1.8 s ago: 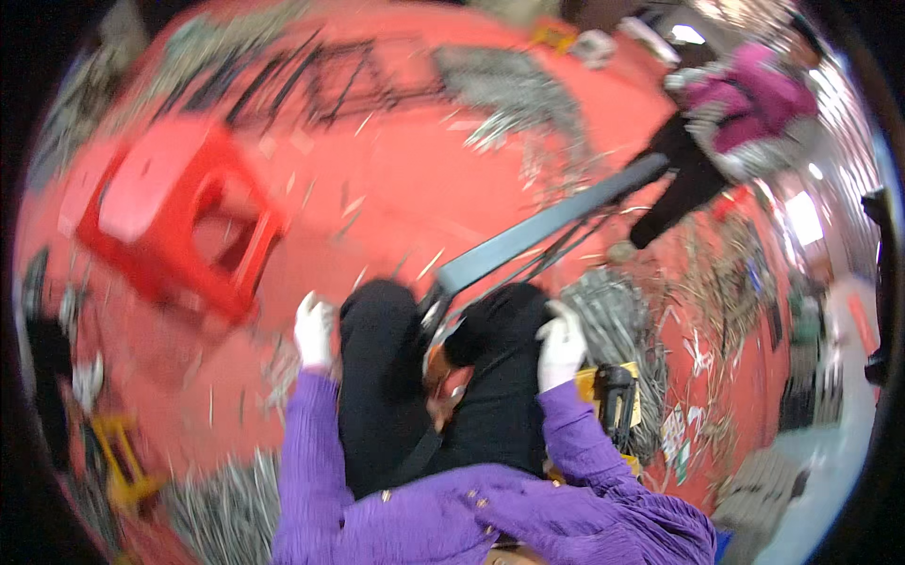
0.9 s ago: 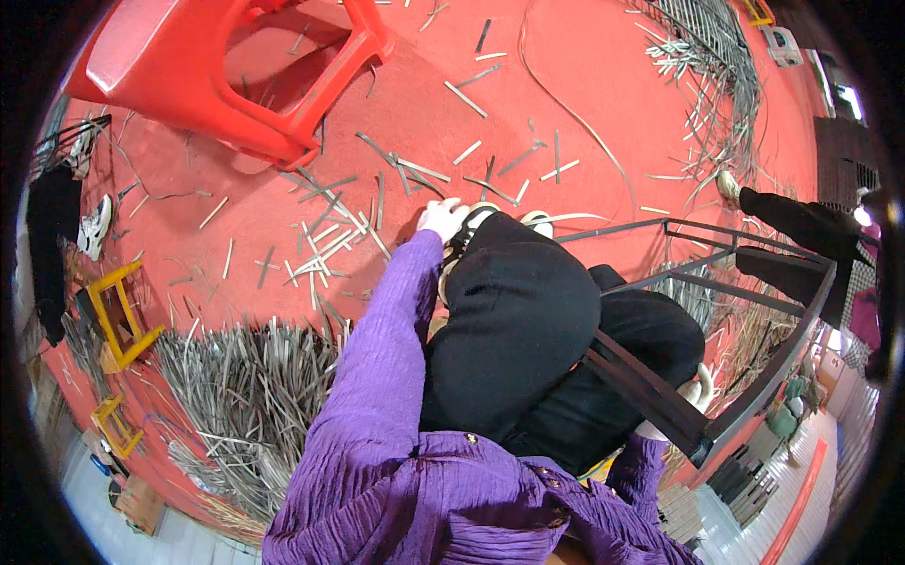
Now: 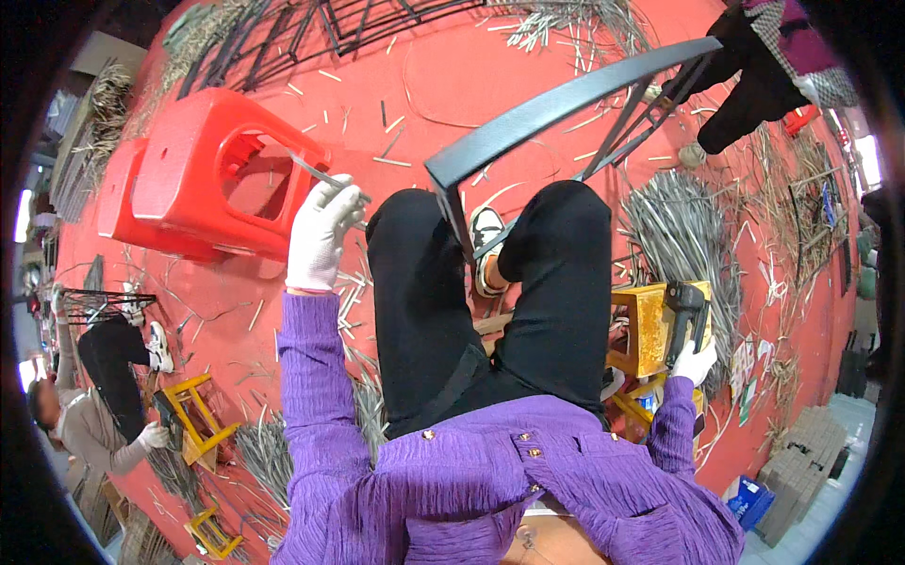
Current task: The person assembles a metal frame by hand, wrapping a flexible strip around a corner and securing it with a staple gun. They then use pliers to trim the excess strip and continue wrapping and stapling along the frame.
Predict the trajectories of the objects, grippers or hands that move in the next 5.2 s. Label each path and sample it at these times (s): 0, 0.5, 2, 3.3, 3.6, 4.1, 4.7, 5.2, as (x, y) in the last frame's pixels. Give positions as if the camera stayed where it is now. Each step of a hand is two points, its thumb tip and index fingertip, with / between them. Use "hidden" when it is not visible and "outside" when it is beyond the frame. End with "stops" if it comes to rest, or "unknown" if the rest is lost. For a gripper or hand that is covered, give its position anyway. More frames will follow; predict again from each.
dark metal frame with curved bar: (573, 102) (573, 102) (583, 90) (601, 335) (591, 339) (606, 339) (597, 342) (597, 342)
short gray rattan strip: (328, 179) (428, 133) (427, 149) (465, 400) (471, 408) (461, 355) (456, 348) (462, 361)
black pneumatic staple gun: (686, 318) (682, 301) (572, 304) (672, 341) (672, 341) (672, 341) (672, 341) (686, 323)
left hand: (347, 190)/(346, 174) (442, 173)/(437, 160) (448, 182)/(439, 152) (453, 376)/(467, 347) (455, 376)/(467, 347) (465, 385)/(467, 374) (460, 364)/(471, 370) (464, 369)/(471, 379)
right hand: (697, 338)/(717, 336) (670, 323)/(680, 315) (588, 310)/(579, 260) (470, 409)/(444, 381) (474, 404)/(450, 395) (457, 358)/(461, 358) (456, 348)/(454, 342) (673, 345)/(692, 336)

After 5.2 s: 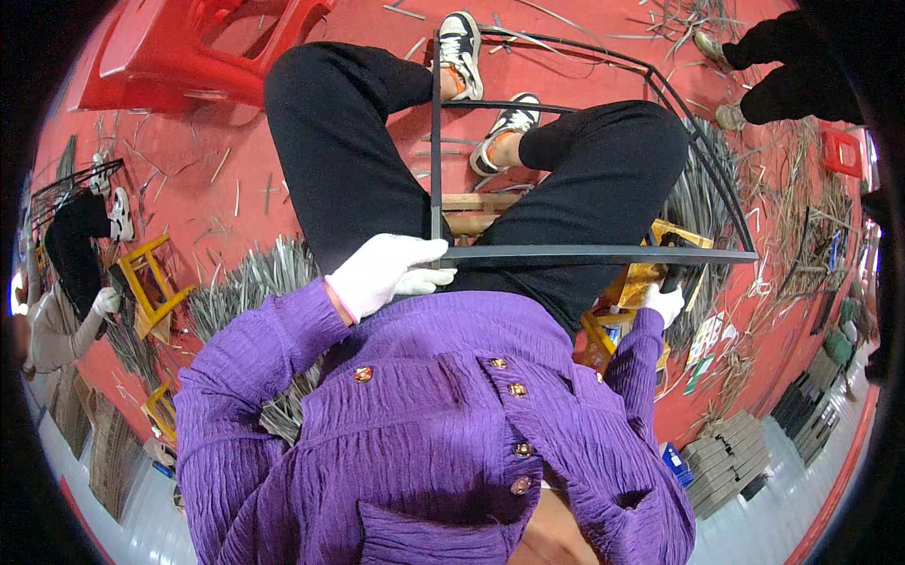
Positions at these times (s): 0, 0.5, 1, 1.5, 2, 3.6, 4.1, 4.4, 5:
dark metal frame with curved bar: (594, 254) (594, 251) (552, 249) (556, 249) (610, 246) outside outside stops
short gray rattan strip: (437, 233) (447, 233) (452, 227) (457, 230) hidden hidden hidden hidden hidden
black pneumatic staple gun: (673, 271) (722, 355) (518, 178) (484, 172) (707, 318) (684, 275) stops
bunch of long gray rattan strips: hidden hidden hidden hidden hidden (532, 326) (718, 248) hidden outside
left hand: (437, 243)/(442, 257) (451, 236)/(458, 255) (461, 233)/(470, 260) (468, 243)/(473, 263) (459, 256)/(458, 236) outside (615, 307)/(611, 281) unknown
right hand: (655, 287)/(675, 287) (720, 363)/(720, 358) (551, 223)/(565, 234) (528, 212)/(533, 218) (698, 341)/(701, 332) (506, 315)/(506, 315) (766, 286)/(747, 280) (803, 176)/(791, 180) (697, 73)/(667, 92)

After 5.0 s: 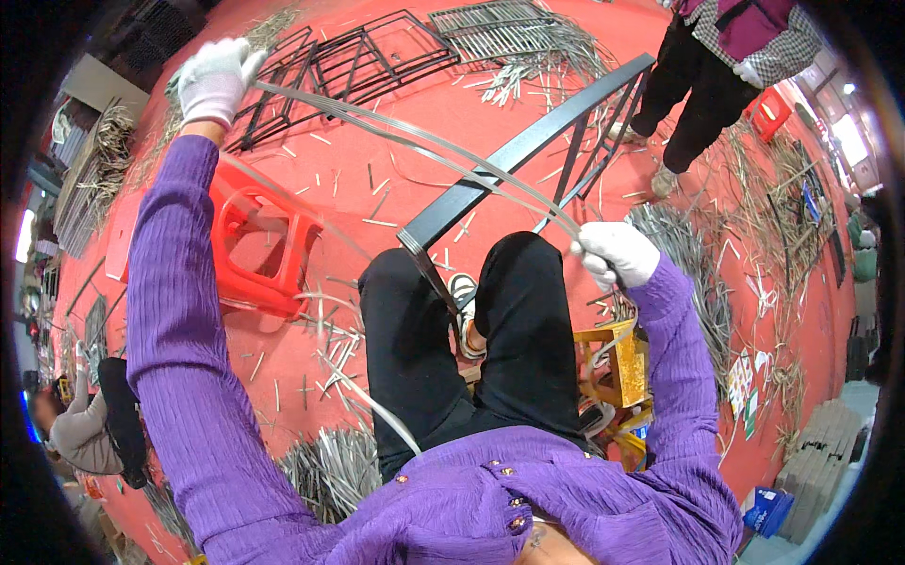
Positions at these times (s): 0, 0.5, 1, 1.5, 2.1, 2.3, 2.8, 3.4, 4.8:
bunch of long gray rattan strips: (417, 138) (475, 106) (402, 271) (364, 283) (388, 300) (375, 301) (374, 310) (366, 310) (411, 305)
left hand: (314, 49)/(321, 35) (423, 149)/(437, 140) (325, 191)/(346, 158) (408, 280)/(435, 279) (434, 297)/(443, 297) (423, 300)/(434, 295) (409, 310)/(417, 305) (400, 312)/(410, 305) (426, 312)/(439, 300)
right hand: (559, 219)/(550, 243) (529, 212)/(517, 233) (466, 310)/(456, 326) (473, 323)/(463, 323) (482, 327)/(476, 311) (486, 331)/(478, 316) (481, 296)/(504, 218) (480, 308)/(464, 333) (476, 342)/(456, 334)

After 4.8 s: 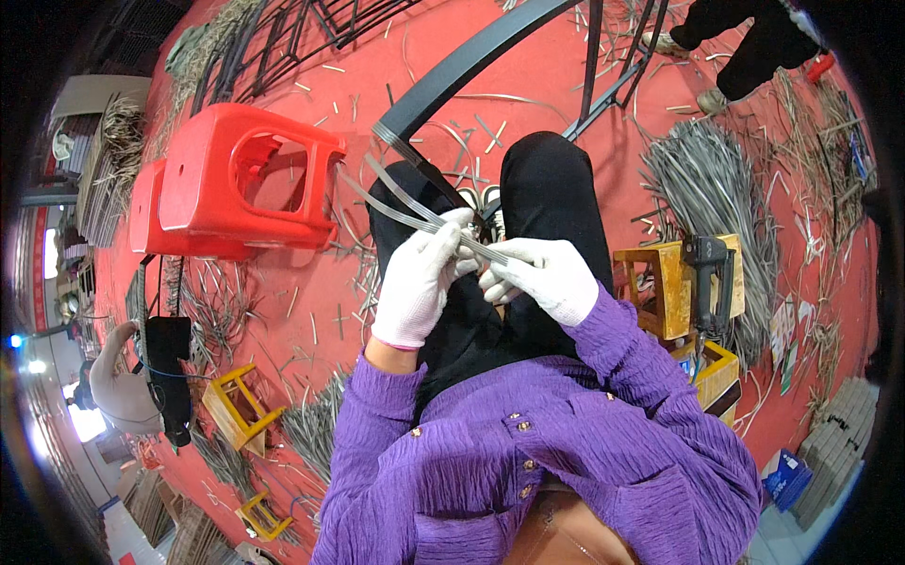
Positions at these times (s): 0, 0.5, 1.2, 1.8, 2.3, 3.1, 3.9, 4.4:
dark metal frame with curved bar: (495, 40) (495, 40) (508, 7) (492, 8) (487, 13) (524, 24) (538, 54) (539, 31)
black pneumatic staple gun: (711, 275) (711, 275) (707, 265) (556, 205) (507, 199) (707, 234) (712, 257) (712, 257)
bunch of long gray rattan strips: (424, 220) (437, 214) (350, 83) (350, 84) (353, 83) (385, 97) (427, 159) (466, 149)
left hand: (440, 228)/(457, 213) (466, 234)/(473, 220) (363, 95)/(367, 91) (366, 94)/(363, 102) (370, 92)/(366, 99) (407, 113)/(407, 117) (421, 135)/(439, 128) (453, 161)/(433, 94)
right hand: (499, 260)/(479, 251) (495, 258)/(477, 249) (691, 294)/(710, 279) (562, 220)/(542, 175) (532, 219)/(499, 153) (699, 259)/(714, 234) (433, 153)/(407, 134) (498, 159)/(486, 163)

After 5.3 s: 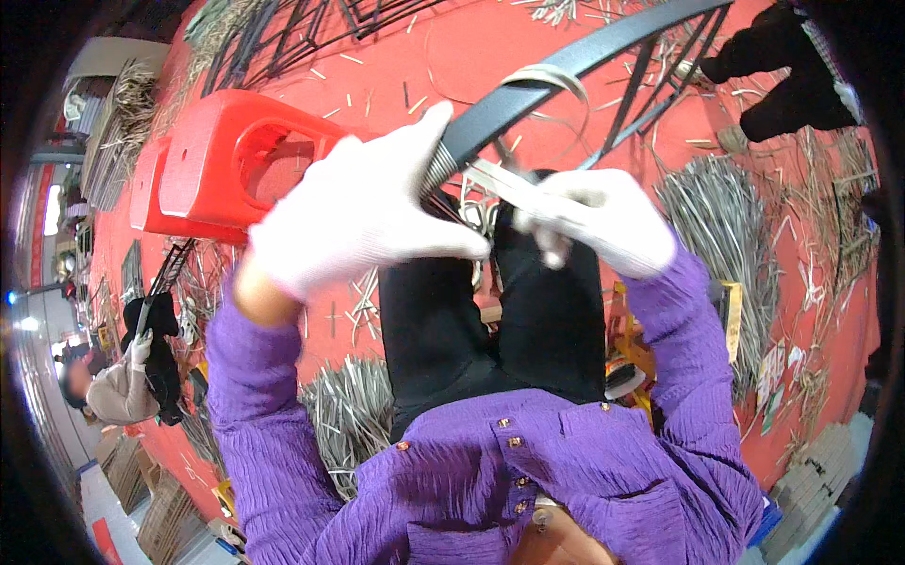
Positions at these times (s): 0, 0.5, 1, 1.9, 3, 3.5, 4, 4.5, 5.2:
dark metal frame with curved bar: (573, 62) (585, 62) (554, 69) (565, 69) (552, 23) (482, 9) (454, 85) (439, 125) (411, 149)
bunch of long gray rattan strips: (488, 178) (702, 140) (440, 153) (457, 148) (549, 199) (496, 227) (432, 305) (409, 299) (329, 217)
left hand: (466, 176)/(448, 119) (476, 125)/(450, 125) (458, 138)/(458, 143) (474, 125)/(484, 155) (497, 91)/(448, 83) (391, 85)/(361, 90) (313, 181)/(293, 177) (340, 198)/(319, 191) (326, 243)/(300, 200)
right hand: (552, 213)/(538, 232) (836, 293)/(838, 286) (473, 145)/(442, 119) (485, 149)/(463, 140) (606, 283)/(605, 290) (594, 386)/(596, 390) (637, 364)/(634, 373) (332, 232)/(337, 229) (356, 213)/(370, 240)

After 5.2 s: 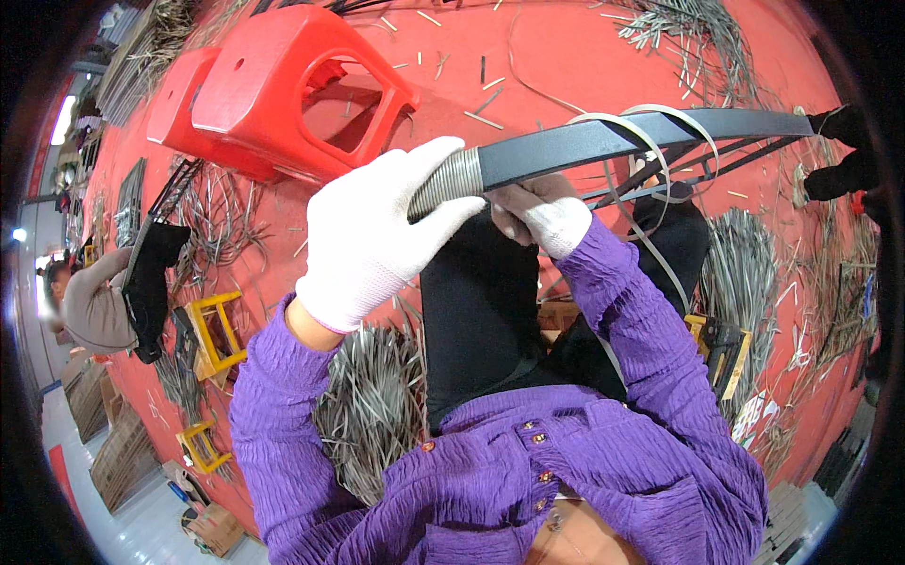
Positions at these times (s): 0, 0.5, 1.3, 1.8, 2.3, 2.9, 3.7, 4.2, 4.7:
dark metal frame with curved bar: (587, 141) (584, 141) (582, 146) (590, 125) (614, 112) (603, 125) (616, 108) (602, 113) (622, 105)
bunch of long gray rattan strips: (460, 175) (457, 177) (464, 150) (459, 156) (627, 245) (469, 155) (653, 243) (486, 140) (607, 249)
left hand: (463, 204)/(443, 146) (458, 207)/(480, 141) (480, 89)/(469, 131) (494, 176)/(497, 128) (521, 135)/(503, 107) (513, 117)/(484, 144) (539, 122)/(524, 92) (527, 103)/(506, 141) (554, 148)/(546, 88)
right hand: (484, 180)/(484, 213) (490, 210)/(482, 242) (516, 243)/(503, 209) (507, 192)/(493, 191) (788, 395)/(782, 397) (516, 168)/(512, 132) (783, 386)/(774, 385) (554, 194)/(541, 157) (672, 343)/(660, 339)

